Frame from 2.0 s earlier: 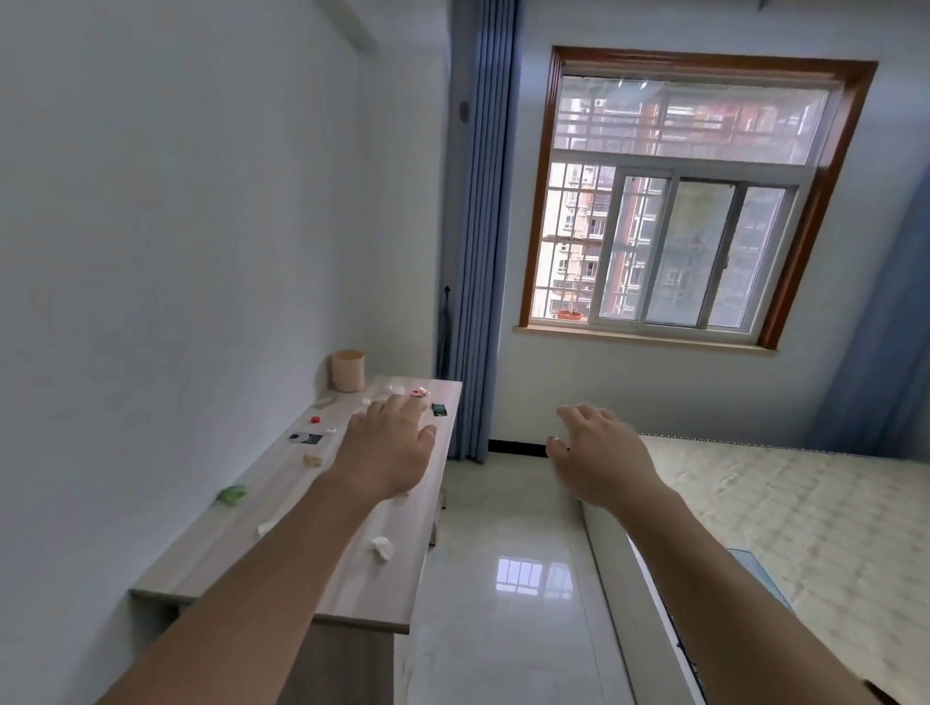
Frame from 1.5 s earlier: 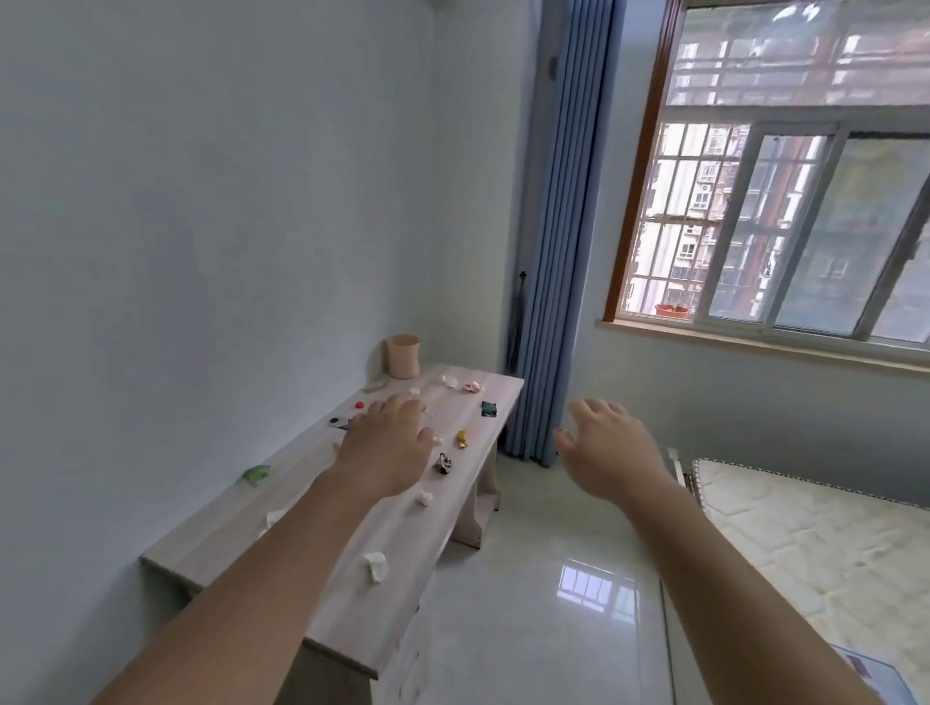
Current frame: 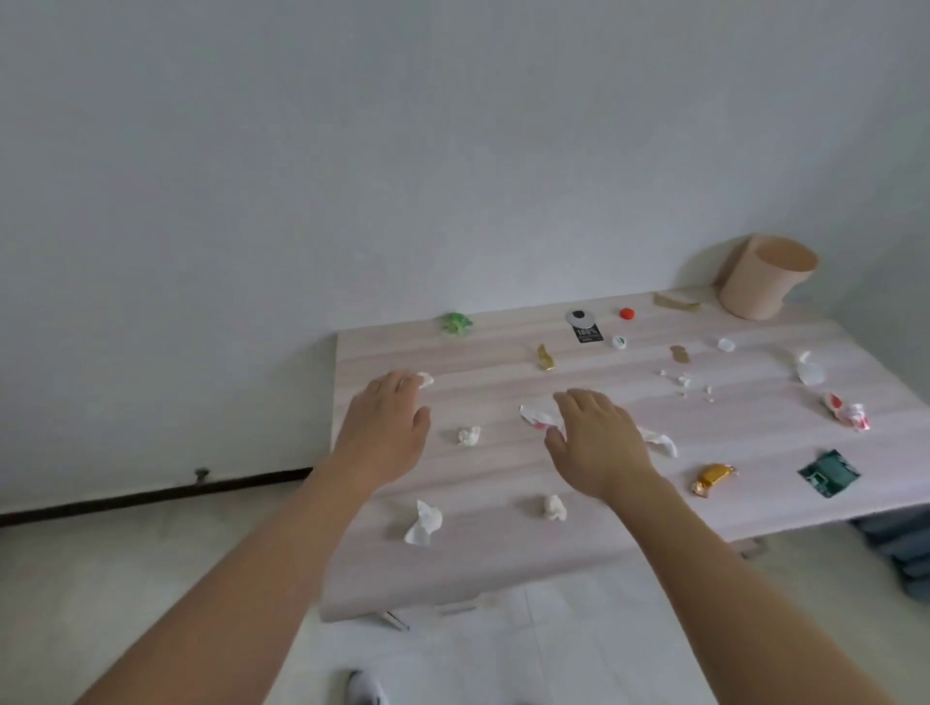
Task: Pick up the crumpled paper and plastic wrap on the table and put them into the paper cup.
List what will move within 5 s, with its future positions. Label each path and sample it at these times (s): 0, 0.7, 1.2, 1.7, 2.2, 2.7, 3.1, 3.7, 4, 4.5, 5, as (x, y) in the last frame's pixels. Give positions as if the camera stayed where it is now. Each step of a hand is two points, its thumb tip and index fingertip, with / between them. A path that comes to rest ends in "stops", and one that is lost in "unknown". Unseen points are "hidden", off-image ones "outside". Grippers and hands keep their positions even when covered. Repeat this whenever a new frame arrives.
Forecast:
small white paper ball: (468, 435) (468, 435) (468, 435) (468, 435) (468, 435) (474, 433) (474, 433) (459, 423) (434, 413) hidden hidden
left hand: (421, 407)/(418, 385) (429, 528)/(432, 496) (420, 517)/(439, 507) (431, 459)/(429, 474) (458, 432)/(462, 417) (476, 439)/(473, 428) (477, 433)/(471, 432) (458, 427)/(455, 423) (433, 417)/(437, 408) (424, 386)/(414, 385) (415, 378)/(403, 369)
right hand: (554, 425)/(559, 399) (544, 503)/(543, 483) (551, 504)/(546, 499) (536, 447)/(552, 469) (557, 418)/(545, 403) (541, 422)/(527, 407) (541, 423)/(539, 422) (527, 402)/(538, 403) (516, 386)/(515, 385) (465, 348)/(468, 341) (447, 327)/(459, 311)

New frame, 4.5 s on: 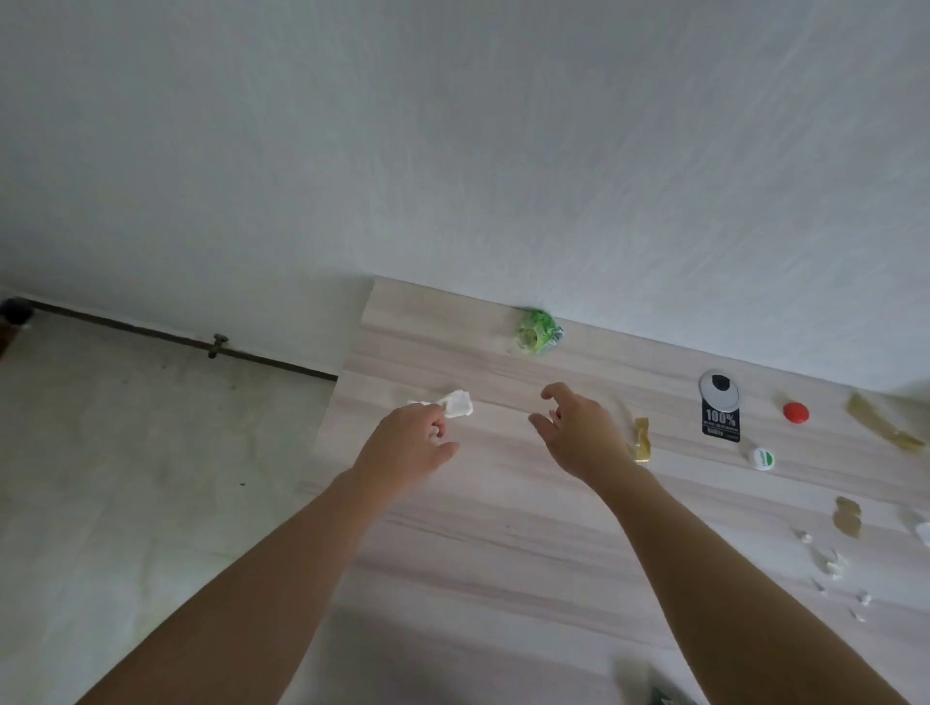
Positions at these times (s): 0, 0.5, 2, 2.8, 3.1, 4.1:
twisted white paper: (450, 406) (454, 401) (428, 400) (467, 489) outside outside
crumpled green plastic wrap: (538, 331) (535, 331) (535, 381) (694, 528) outside outside
left hand: (452, 444)/(437, 437) (449, 404)/(440, 379) (437, 400)/(425, 403) (478, 490)/(468, 496) outside outside
right hand: (533, 410)/(542, 392) (522, 344)/(550, 319) (533, 386)/(537, 360) (697, 580)/(713, 564) outside outside

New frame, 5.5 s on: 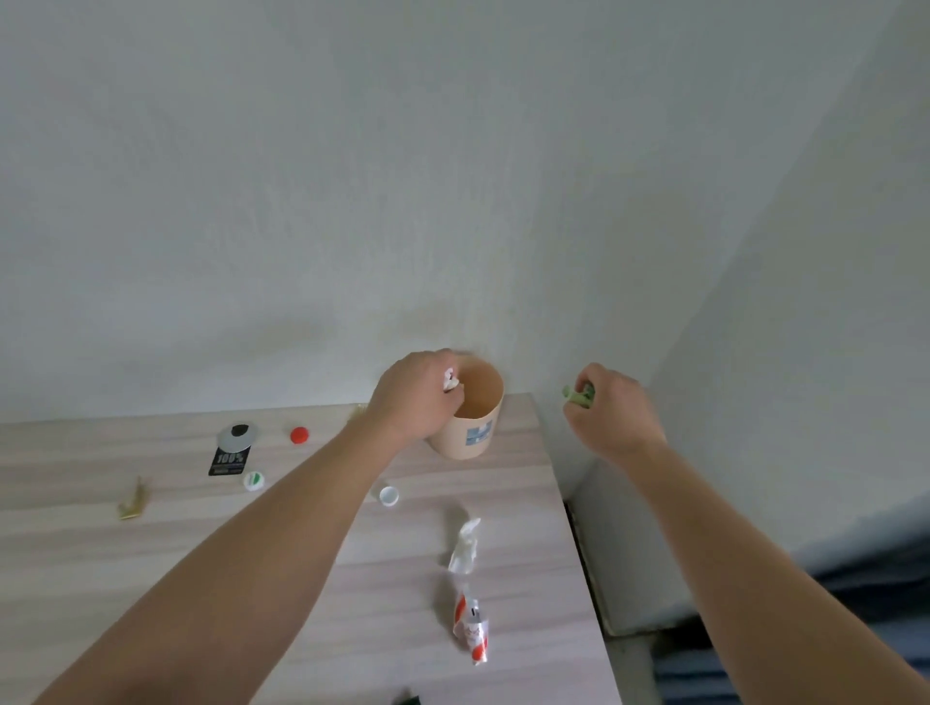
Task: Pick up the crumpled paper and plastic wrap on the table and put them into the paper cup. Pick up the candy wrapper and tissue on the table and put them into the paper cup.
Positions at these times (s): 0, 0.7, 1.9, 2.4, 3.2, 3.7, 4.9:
crumpled green plastic wrap: (580, 395) (579, 371) (468, 356) (452, 376) (457, 405) hidden hidden
left hand: (455, 383)/(447, 381) (495, 371)/(482, 351) (329, 357)/(320, 326) (321, 362)/(309, 336) (313, 363)/(298, 331) (274, 421)/(265, 385) outside
right hand: (576, 402)/(579, 395) (577, 369)/(582, 366) (470, 357)/(467, 352) (441, 381)/(444, 358) (461, 346)/(473, 311) (473, 396)/(486, 354) outside/(480, 642)

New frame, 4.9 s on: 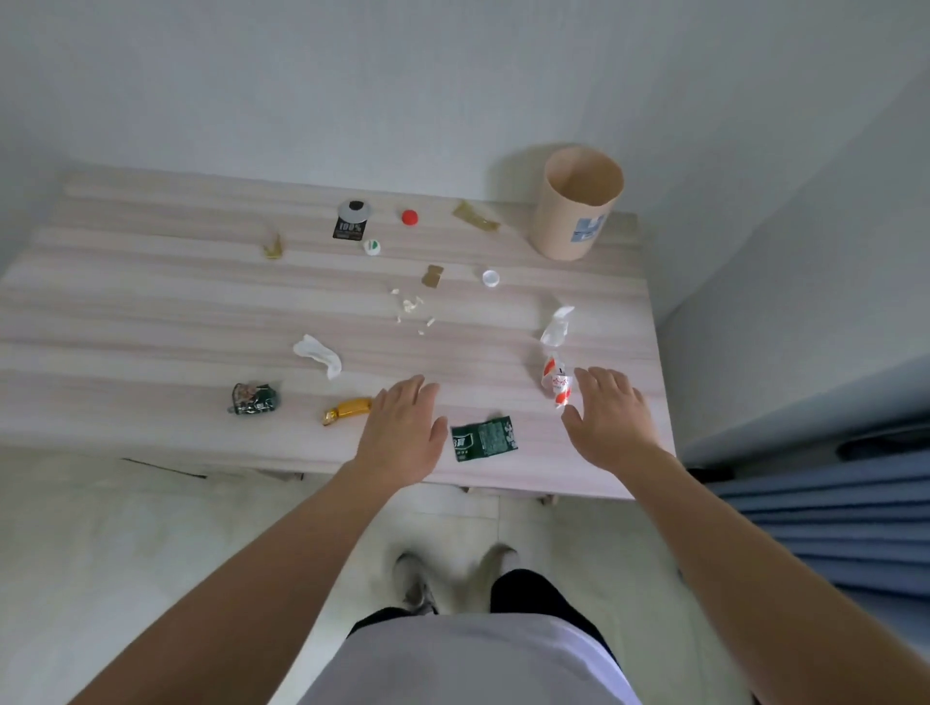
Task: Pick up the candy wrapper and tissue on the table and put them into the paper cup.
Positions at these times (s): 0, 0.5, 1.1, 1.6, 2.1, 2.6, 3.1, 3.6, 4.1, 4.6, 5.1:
flat dark green packet: (482, 438) (482, 438) (480, 427) (454, 408) hidden hidden hidden hidden hidden hidden hidden
golden orange candy wrapper: (349, 410) (349, 410) (349, 410) (349, 410) (349, 410) (349, 410) (374, 393) (355, 373) (277, 379) hidden hidden
translucent white wrapper: (557, 326) (557, 326) (557, 326) (557, 326) (557, 326) (557, 326) (547, 325) (523, 312) hidden hidden hidden
left hand: (441, 416)/(434, 384) (487, 442)/(474, 414) (470, 438)/(469, 432) (457, 411)/(452, 414) (412, 396)/(420, 375) (369, 404)/(351, 377) (375, 396)/(363, 396) (358, 373)/(354, 385) (280, 386)/(279, 388) (234, 406)/(223, 398) (268, 392)/(243, 379)
right hand: (571, 403)/(579, 368) (550, 391)/(546, 372) (552, 389)/(550, 394) (546, 367)/(550, 375) (528, 332)/(549, 346) (548, 330)/(549, 291) (539, 332)/(542, 321) (522, 312)/(524, 314) (459, 325)/(449, 328) (352, 363)/(355, 336) (316, 362)/(295, 329)

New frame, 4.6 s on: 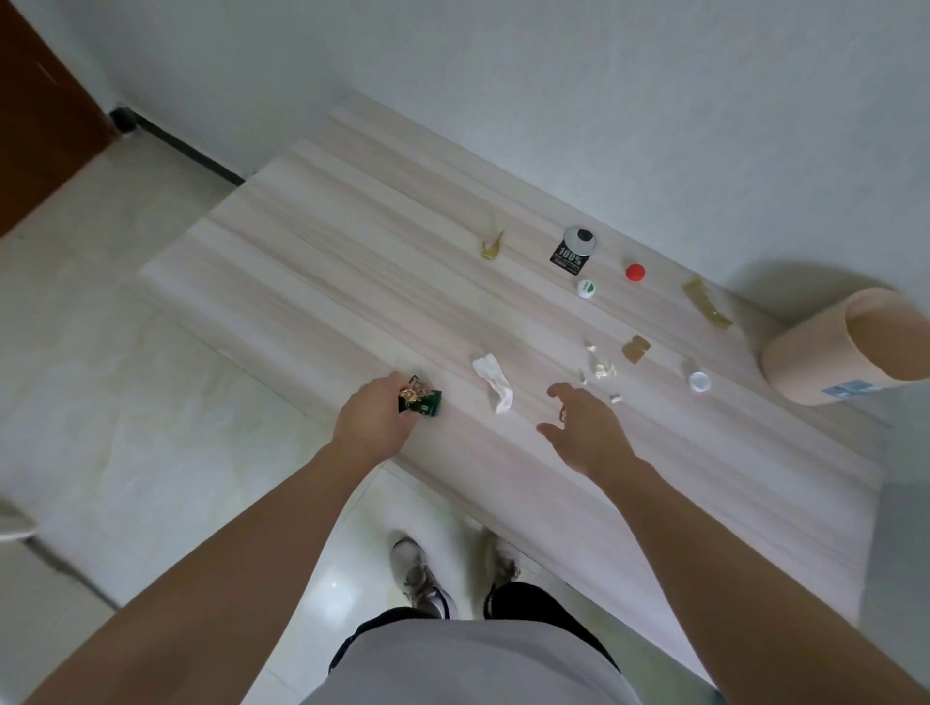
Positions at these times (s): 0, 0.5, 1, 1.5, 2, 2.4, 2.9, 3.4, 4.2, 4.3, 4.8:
crumpled green foil wrapper: (420, 397) (427, 398) (432, 397) (423, 374) (449, 358) (544, 364) (810, 416) outside outside outside (901, 322)
long white tissue: (494, 381) (494, 380) (492, 388) (507, 377) (569, 389) (696, 435) outside outside outside outside outside
left hand: (412, 410)/(405, 394) (439, 402)/(419, 374) (441, 395)/(423, 397) (424, 373)/(427, 361) (456, 362)/(445, 363) (561, 380)/(551, 376) (863, 454)/(862, 453) outside outside outside outside
right hand: (539, 423)/(550, 393) (496, 395)/(489, 350) (487, 391)/(490, 383) (513, 372)/(505, 369) (569, 391)/(565, 392) (708, 446)/(698, 442) outside outside outside outside outside

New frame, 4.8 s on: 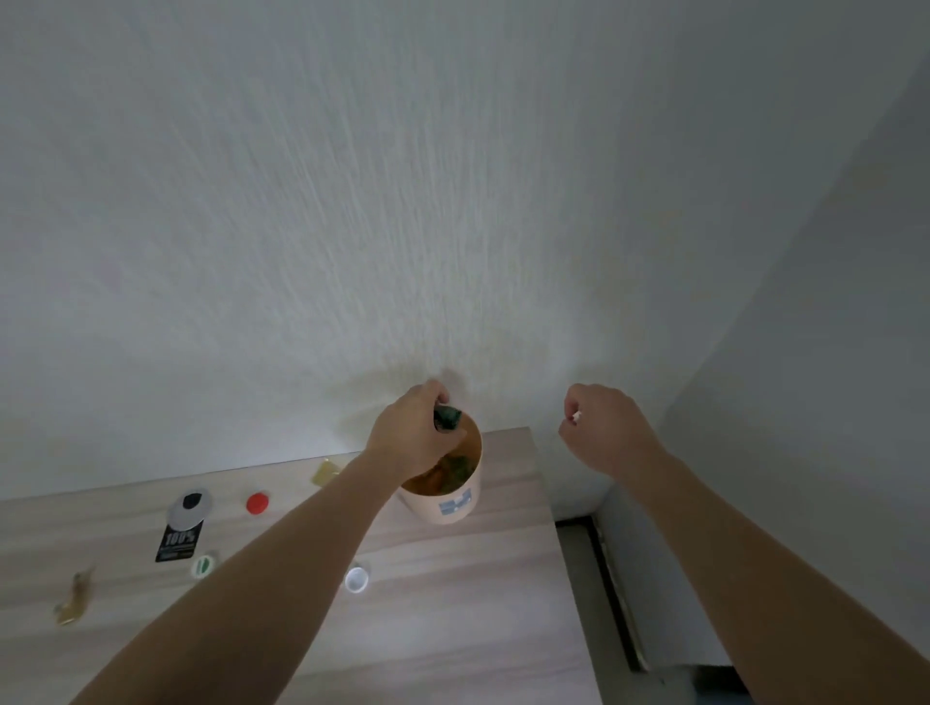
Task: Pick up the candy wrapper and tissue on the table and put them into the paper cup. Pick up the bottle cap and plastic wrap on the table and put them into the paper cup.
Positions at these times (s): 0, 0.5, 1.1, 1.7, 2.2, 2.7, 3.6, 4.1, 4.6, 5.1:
crumpled green foil wrapper: (446, 419) (439, 468) (439, 468) (439, 468) (439, 468) (439, 468) hidden hidden hidden hidden
long white tissue: (575, 416) (581, 421) (487, 404) (446, 446) (416, 477) (416, 477) hidden hidden hidden hidden
left hand: (463, 428)/(447, 407) (447, 431)/(427, 382) (269, 436)/(264, 394) (200, 445)/(201, 411) (219, 449)/(221, 419) (203, 472)/(204, 435) (5, 669)/(16, 589) outside outside (83, 594)/(106, 568)
right hand: (571, 422)/(570, 420) (576, 430)/(574, 428) (478, 410)/(477, 407) (420, 426)/(419, 424) (399, 432)/(412, 384) (408, 427)/(424, 368) (340, 590)/(375, 484) (216, 609)/(252, 510) (146, 607)/(189, 568) (211, 540)/(240, 503)

